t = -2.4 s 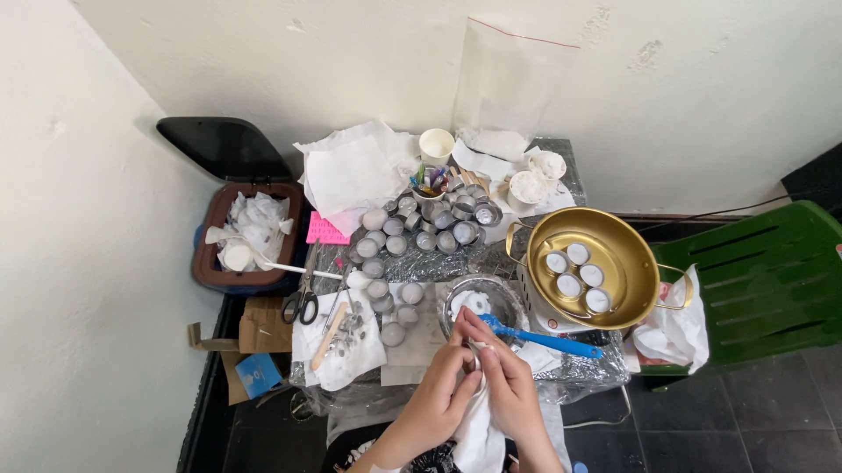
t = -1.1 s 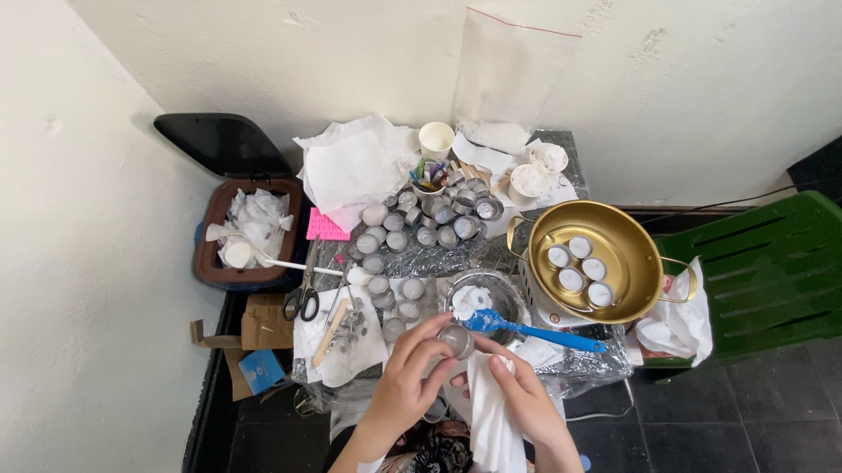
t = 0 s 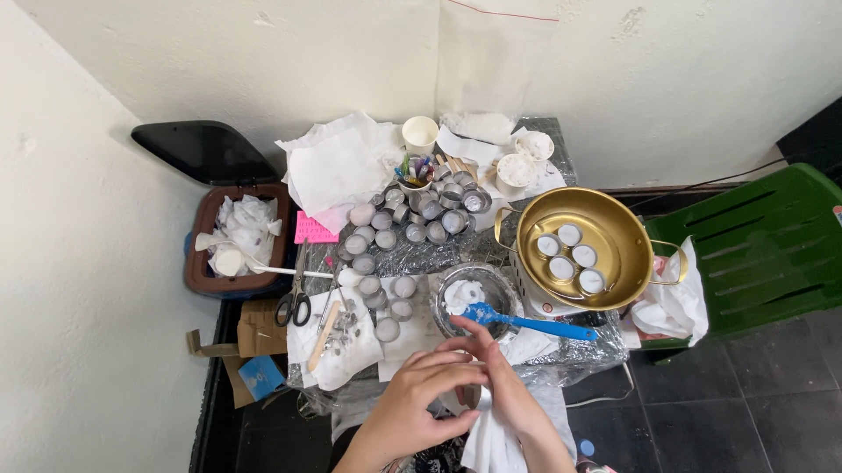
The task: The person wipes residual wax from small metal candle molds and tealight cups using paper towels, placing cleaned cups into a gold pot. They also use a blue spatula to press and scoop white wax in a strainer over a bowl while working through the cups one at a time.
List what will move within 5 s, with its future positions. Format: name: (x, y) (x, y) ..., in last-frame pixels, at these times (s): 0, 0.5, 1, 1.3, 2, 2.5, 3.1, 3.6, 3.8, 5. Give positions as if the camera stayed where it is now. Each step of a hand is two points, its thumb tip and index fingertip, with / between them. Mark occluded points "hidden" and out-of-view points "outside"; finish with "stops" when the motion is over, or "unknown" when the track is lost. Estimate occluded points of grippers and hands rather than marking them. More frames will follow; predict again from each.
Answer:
white paper towel: (492, 434) (487, 428) (483, 432) (488, 429) (482, 417) (483, 420) (457, 339) (481, 367) (477, 362) (470, 371)
metal tealight cup: (474, 388) (447, 350) (364, 322) stops
metal tealight cup: (363, 264) (363, 264) (363, 264) (362, 266) (480, 362) (474, 377) (446, 342) (459, 365) (451, 358) (459, 350)
left hand: (474, 414)/(480, 372) (450, 364)/(439, 333) (381, 321)/(365, 298) (359, 277)/(361, 263) (480, 387)/(471, 377) (469, 399)/(460, 385) (456, 367)/(443, 350) (457, 388)/(446, 348) (451, 383)/(444, 352) (457, 375)/(440, 337)
right hand: (499, 342)/(454, 324) (474, 355)/(469, 319) (455, 381)/(438, 349) (460, 380)/(442, 353) (503, 334)/(467, 329) (512, 320)/(467, 320) (473, 353)/(464, 332) (496, 339)/(492, 330) (496, 350)/(478, 347) (466, 361)/(472, 353)

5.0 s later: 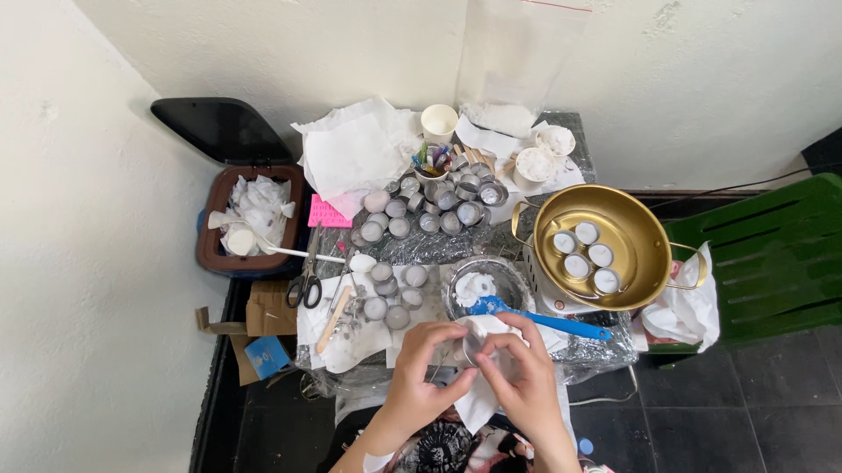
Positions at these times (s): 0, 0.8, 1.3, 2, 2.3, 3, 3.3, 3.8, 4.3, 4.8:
white paper towel: (484, 368) (495, 333) (490, 339) (461, 339) (467, 349) (452, 334) (455, 341) (451, 357) (454, 354) (462, 351)
metal tealight cup: (476, 347) (372, 310) (379, 313) stops
metal tealight cup: (360, 238) (360, 238) (361, 243) (454, 324) (470, 337) hidden hidden hidden (460, 357) (464, 368)
left hand: (471, 372)/(457, 333) (391, 305)/(377, 301) (367, 252)/(368, 236) (439, 336)/(442, 328) (461, 355)/(459, 327) (442, 337)/(440, 306) (443, 344)/(440, 314) (454, 363)/(448, 332) (453, 372)/(442, 334) (471, 388)/(455, 347)
right hand: (480, 357)/(487, 350) (511, 335)/(521, 312) (505, 340)/(514, 317) (467, 362)/(492, 306) (478, 363)/(484, 323) (471, 359)/(461, 335) (463, 361)/(465, 326) (469, 370)/(462, 355) (467, 375)/(468, 343) (469, 380)/(472, 343)

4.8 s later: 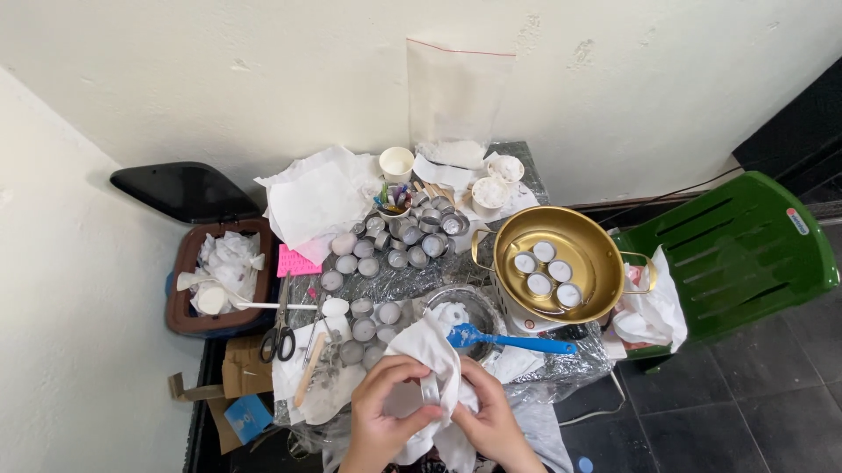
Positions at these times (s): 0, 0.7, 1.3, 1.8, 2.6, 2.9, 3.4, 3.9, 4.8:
white paper towel: (434, 374) (431, 384) (461, 376) (464, 376) (459, 387) (463, 374) (475, 375) (457, 378) (431, 382)
metal tealight cup: (331, 280) (331, 280) (331, 280) (331, 282) (437, 381) (392, 334) hidden hidden hidden
metal tealight cup: (346, 264) (346, 264) (346, 264) (346, 264) (346, 264) (346, 264) (347, 258) (366, 287) (435, 370)
left hand: (443, 409)/(423, 370) (407, 373)/(420, 358) (337, 303)/(330, 287) (346, 295)/(331, 267) (449, 398)/(451, 363) (414, 352)/(405, 317) (361, 269)/(346, 251) (373, 303)/(356, 288) (439, 387)/(430, 359)
right hand: (444, 403)/(443, 366) (440, 402)/(438, 381) (485, 362)/(485, 349) (489, 364)/(488, 351) (470, 395)/(474, 384) (491, 377)/(498, 369) (510, 376)/(515, 365) (484, 373)/(484, 362) (451, 393)/(447, 359)

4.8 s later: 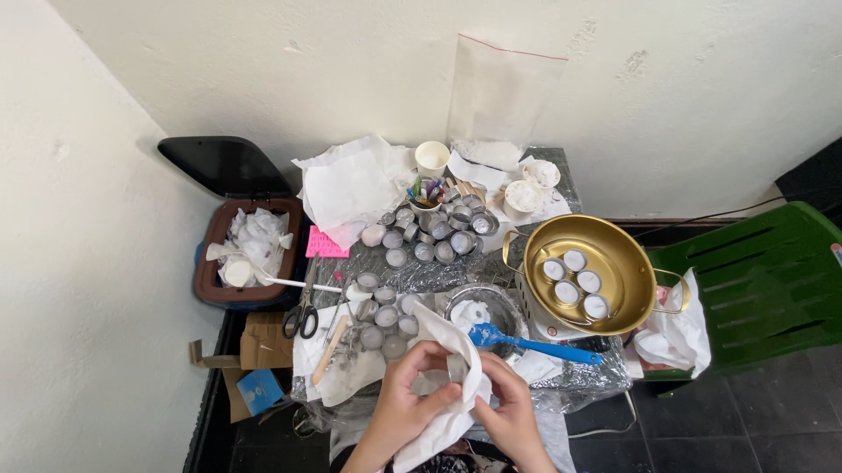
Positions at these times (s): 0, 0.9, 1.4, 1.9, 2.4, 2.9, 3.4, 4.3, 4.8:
white paper towel: (450, 381) (469, 388) (469, 391) (464, 388) (462, 386) (463, 397) (465, 416) (477, 408) (467, 380)
metal tealight cup: (458, 369) (398, 320) hidden hidden hidden hidden hidden hidden hidden
metal tealight cup: (396, 258) (396, 258) (395, 257) (420, 312) (459, 372) (457, 373) (454, 365) hidden hidden
metal tealight cup: (392, 239) (392, 239) (392, 239) (392, 239) (392, 239) (392, 239) (392, 239) (385, 240) (456, 351)
left hand: (461, 386)/(453, 358) (413, 339)/(397, 309) (402, 270)/(390, 247) (430, 330)/(414, 294) (474, 400)/(461, 354) (471, 402)/(451, 355) (464, 397)/(455, 350) (390, 254)/(390, 251) (459, 372)/(454, 346)
right hand: (468, 394)/(468, 359) (494, 379)/(494, 366) (493, 385)/(492, 375) (492, 375)/(489, 366) (475, 393)/(477, 384) (465, 397)/(468, 372) (470, 394)/(475, 388) (498, 384)/(495, 378) (478, 383)/(486, 346)

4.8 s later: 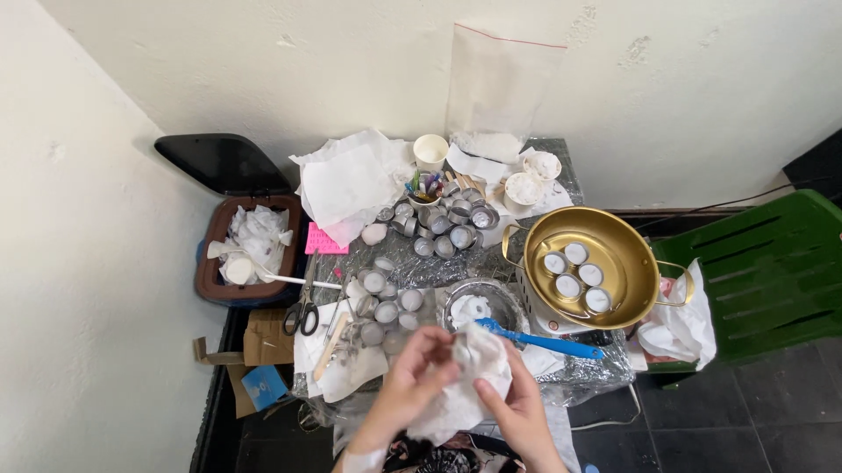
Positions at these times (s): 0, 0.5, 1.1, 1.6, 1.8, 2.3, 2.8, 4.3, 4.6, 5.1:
white paper towel: (467, 378) (459, 391) (476, 395) (466, 397) (466, 403) (449, 430) (440, 404) (704, 403) (653, 334) (700, 338)
metal tealight cup: (454, 352) (454, 360) (453, 369) (451, 379) (442, 375) (379, 310) hidden hidden hidden hidden
left hand: (459, 370)/(453, 344) (450, 378)/(453, 349) (457, 389)/(450, 355) (444, 386)/(438, 371) (447, 388)/(430, 358) (387, 315)/(372, 289) (451, 410)/(452, 366) (612, 420)/(613, 385) (588, 420)/(586, 380) (632, 464)/(634, 419)
right hand: (478, 381)/(486, 343) (461, 391)/(457, 368) (472, 391)/(473, 377) (451, 398)/(456, 369) (454, 395)/(459, 381) (451, 407)/(452, 412) (475, 381)/(465, 359) (640, 431)/(640, 402) (624, 357)/(637, 347) (677, 341)/(712, 345)

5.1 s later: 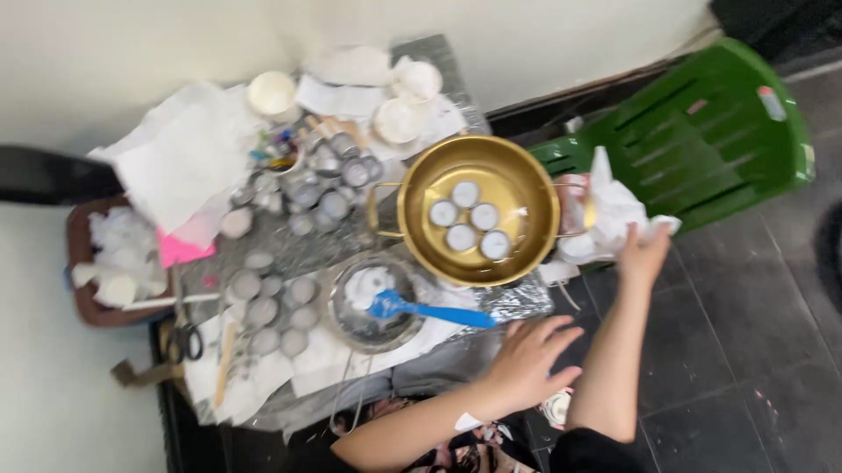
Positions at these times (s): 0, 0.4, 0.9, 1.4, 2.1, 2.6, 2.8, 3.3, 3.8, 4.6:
white paper towel: (647, 231) (670, 247) stops
metal tweezers: hidden hidden hidden hidden hidden hidden hidden (502, 315) (462, 370) (359, 320)
left hand: (577, 375)/(578, 330) (503, 405)/(515, 371) (248, 280)/(241, 280) (264, 299)/(257, 293) (247, 323)/(239, 314) (288, 339)/(280, 328) (288, 344)/(281, 331) (361, 370)/(359, 349) (452, 397)/(461, 379) (352, 336)/(353, 328)

